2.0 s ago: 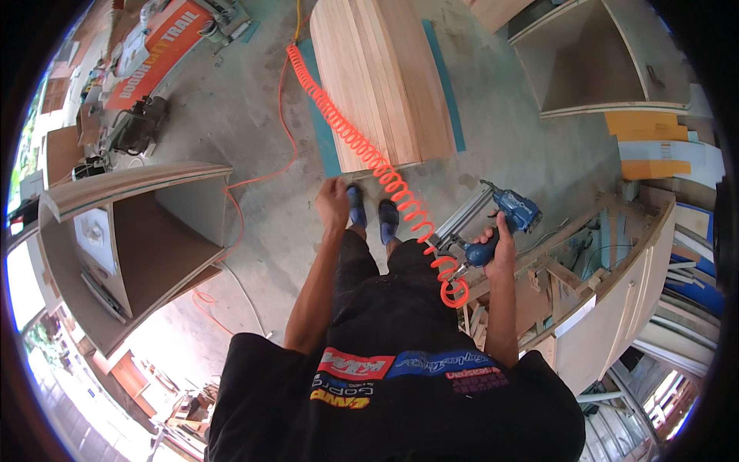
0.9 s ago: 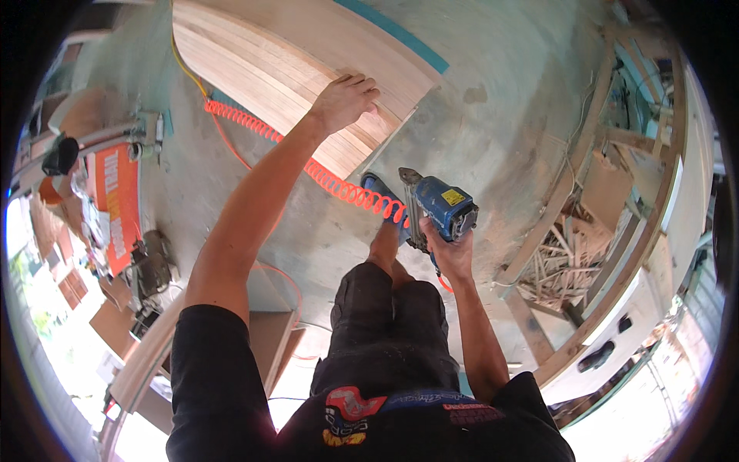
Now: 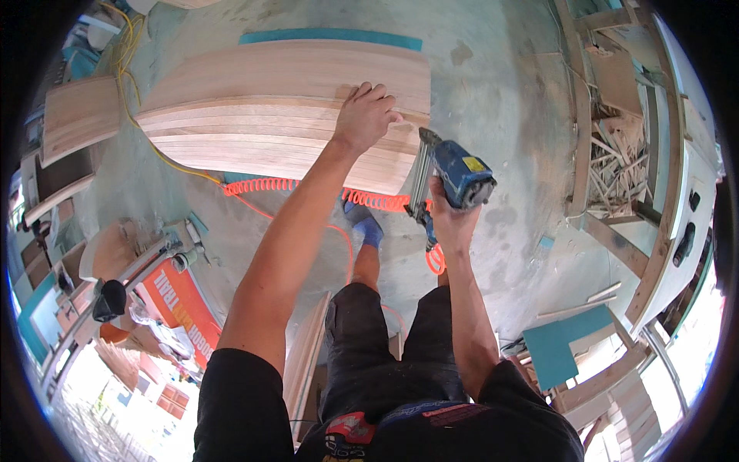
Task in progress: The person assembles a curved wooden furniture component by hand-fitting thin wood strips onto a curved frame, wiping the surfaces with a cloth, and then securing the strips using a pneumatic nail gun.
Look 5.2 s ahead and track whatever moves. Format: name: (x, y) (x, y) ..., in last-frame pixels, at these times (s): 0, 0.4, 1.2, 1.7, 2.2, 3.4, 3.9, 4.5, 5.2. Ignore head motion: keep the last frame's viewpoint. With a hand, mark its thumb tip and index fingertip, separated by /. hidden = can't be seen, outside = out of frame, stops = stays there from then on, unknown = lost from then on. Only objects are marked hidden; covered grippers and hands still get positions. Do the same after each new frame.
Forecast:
blue pneumatic nail gun: (455, 173) (435, 169) (420, 173) (405, 172) (371, 156) (361, 193) (344, 184) (298, 170) (360, 220)
orange coiled air hose: (356, 198) (351, 195) (348, 193) (338, 191) (326, 185) (321, 191) (296, 194) (323, 211) (390, 237)
left hand: (401, 114)/(388, 109) (402, 116)/(392, 113) (403, 116)/(390, 114) (329, 107)/(327, 100) (331, 109)/(330, 104) (329, 107)/(329, 98) (270, 99)/(268, 92) (273, 104)/(272, 102) (253, 101)/(253, 95)
right hand: (435, 183)/(442, 179) (411, 172)/(426, 166) (400, 179)/(413, 172) (385, 185)/(397, 174) (355, 180)/(363, 176) (352, 218)/(362, 203) (329, 202)/(338, 193) (280, 176)/(292, 172) (344, 226)/(353, 223)

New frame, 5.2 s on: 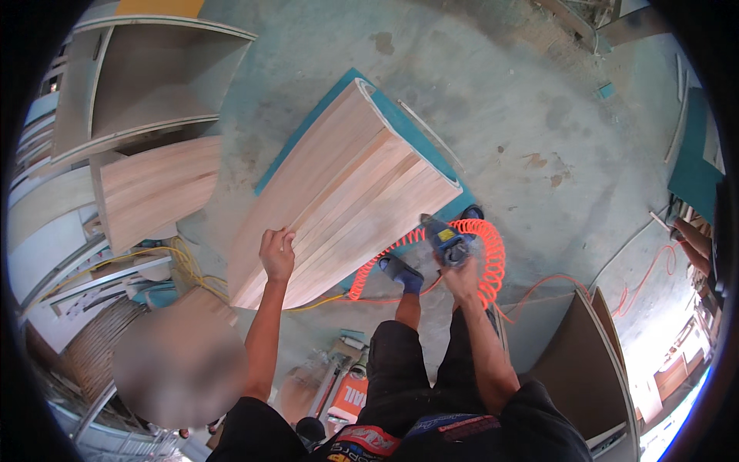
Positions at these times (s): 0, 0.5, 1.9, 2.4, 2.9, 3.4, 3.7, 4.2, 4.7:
blue pneumatic nail gun: (446, 240) (537, 227) (332, 240) (338, 244) (325, 246) (321, 254) (316, 255) (295, 274) (298, 274)
orange coiled air hose: (480, 231) (464, 217) (341, 289) (341, 287) (339, 293) (329, 298) (327, 300) (310, 311) (307, 309)
left hand: (292, 234)/(288, 230) (282, 239)/(282, 237) (292, 232)/(287, 226) (294, 231)/(290, 233) (273, 249)/(267, 243) (273, 252)/(269, 249) (274, 251)/(271, 248) (249, 285)/(243, 280) (251, 281)/(246, 277)
right hand: (437, 256)/(443, 247) (527, 230)/(527, 235) (330, 255)/(334, 250) (332, 257)/(339, 245) (328, 265)/(330, 260) (322, 269)/(325, 265) (319, 270)/(323, 265) (300, 288)/(303, 284) (297, 285)/(300, 278)

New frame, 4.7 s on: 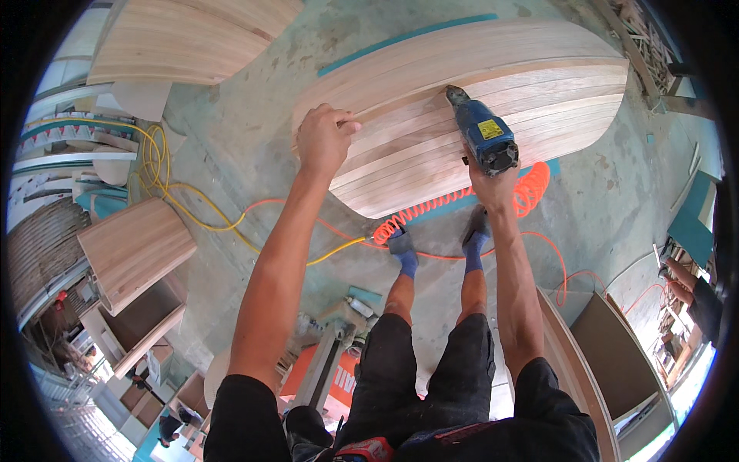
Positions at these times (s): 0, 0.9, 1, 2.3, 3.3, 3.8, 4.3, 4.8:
blue pneumatic nail gun: (483, 131) (432, 154) (418, 156) (368, 182) (384, 180) (483, 256) (510, 261) (587, 321)
orange coiled air hose: (455, 196) (493, 204) (484, 201) (437, 206) (440, 215) (431, 204) (467, 194) (534, 244)
left hand: (357, 125)/(349, 116) (340, 135)/(330, 125) (332, 138)/(322, 129) (308, 150)/(301, 141) (307, 151)/(302, 142) (320, 135)/(322, 148) (296, 140)/(283, 150) (311, 149)/(307, 158)
right hand: (467, 147)/(475, 141) (425, 183)/(432, 174) (418, 186)/(425, 176) (365, 212)/(372, 202) (370, 212)/(382, 205) (470, 265)/(472, 272) (501, 275)/(500, 283) (594, 315)/(585, 319)

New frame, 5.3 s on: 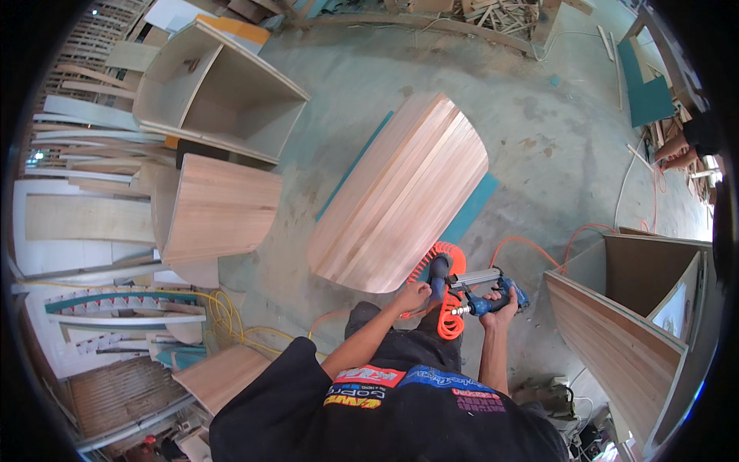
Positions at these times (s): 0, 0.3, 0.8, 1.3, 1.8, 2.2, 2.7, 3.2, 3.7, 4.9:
blue pneumatic nail gun: (499, 293) (487, 299) (473, 316) (382, 292) (431, 322) (373, 315) (329, 319) (274, 263) (310, 184) (402, 107)
orange coiled air hose: (448, 251) (424, 257) (399, 274) (361, 315) (391, 289) (373, 285) (358, 292) (315, 281) (281, 212) (350, 127)
left hand: (430, 290)/(427, 288) (379, 295)/(378, 295) (325, 322)/(329, 322) (298, 369)/(302, 371) (318, 364)/(322, 367) (284, 322)/(286, 322) (238, 214)/(241, 217) (257, 152)/(257, 155) (357, 91)/(351, 97) (446, 120)/(442, 127)
right hand: (513, 287)/(500, 287) (514, 290)/(500, 291) (486, 296)/(478, 305) (377, 282)/(379, 289) (416, 317)/(415, 322) (366, 317)/(365, 324) (328, 312)/(323, 313) (266, 261)/(262, 265) (309, 173)/(306, 178) (394, 99)/(392, 104)

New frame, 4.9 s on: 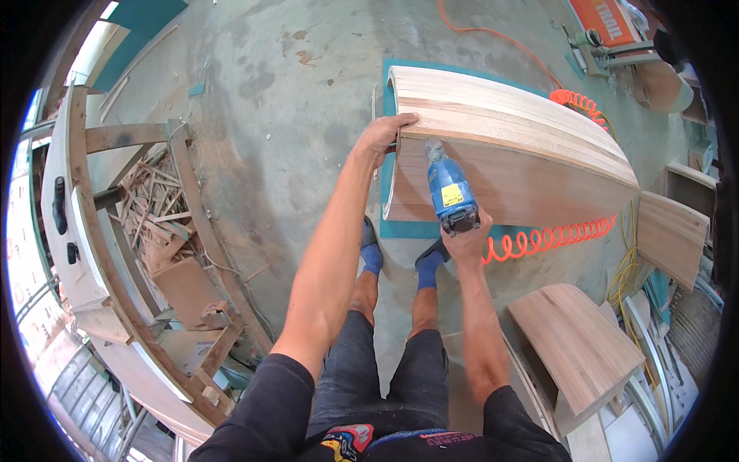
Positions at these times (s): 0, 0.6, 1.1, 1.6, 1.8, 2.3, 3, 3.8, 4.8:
blue pneumatic nail gun: (449, 188) (446, 189) (446, 190) (439, 194) (448, 193) (502, 196) (498, 197) (525, 204) (556, 204)
orange coiled air hose: (559, 236) (558, 234) (560, 235) (556, 236) (559, 238) (580, 242) (583, 242) (589, 247) (602, 249)
left hand: (415, 112)/(416, 121) (413, 112)/(414, 122) (410, 112)/(412, 120) (410, 113)/(408, 120) (406, 113)/(404, 120) (402, 113)/(391, 117) (391, 107)/(387, 112) (385, 108)/(374, 104) (537, 155)/(540, 147)
right hand: (443, 211)/(456, 207) (442, 209)/(454, 203) (442, 208)/(455, 192) (434, 211)/(452, 188) (437, 212)/(455, 192) (489, 215)/(500, 213) (490, 213)/(501, 206) (514, 220)/(524, 214) (546, 214)/(551, 214)

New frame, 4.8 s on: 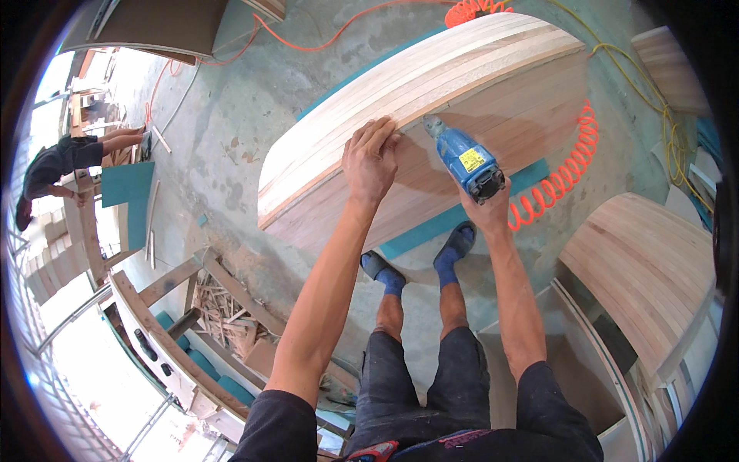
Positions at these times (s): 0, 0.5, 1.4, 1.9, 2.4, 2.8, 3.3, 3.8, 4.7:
blue pneumatic nail gun: (466, 161) (473, 157) (518, 128) (526, 126) (569, 111) (579, 95) (569, 104) (566, 108) (578, 101)
orange coiled air hose: (570, 171) (573, 166) (593, 158) (594, 158) (604, 148) (612, 139) (604, 132) (603, 132) (589, 79)
left hand: (394, 135)/(393, 124) (392, 137)/(390, 125) (466, 92)/(463, 85) (461, 94)/(459, 83) (464, 89)/(454, 81) (532, 66)/(527, 53) (529, 67)/(526, 55) (528, 69)/(526, 55) (521, 70)/(520, 54)
right hand: (458, 182)/(467, 177) (464, 182)/(473, 178) (514, 153)/(520, 143) (515, 150)/(523, 141) (558, 121)/(564, 116) (574, 103)/(581, 96) (566, 121)/(571, 119) (564, 128)/(571, 124) (577, 117)/(582, 104)

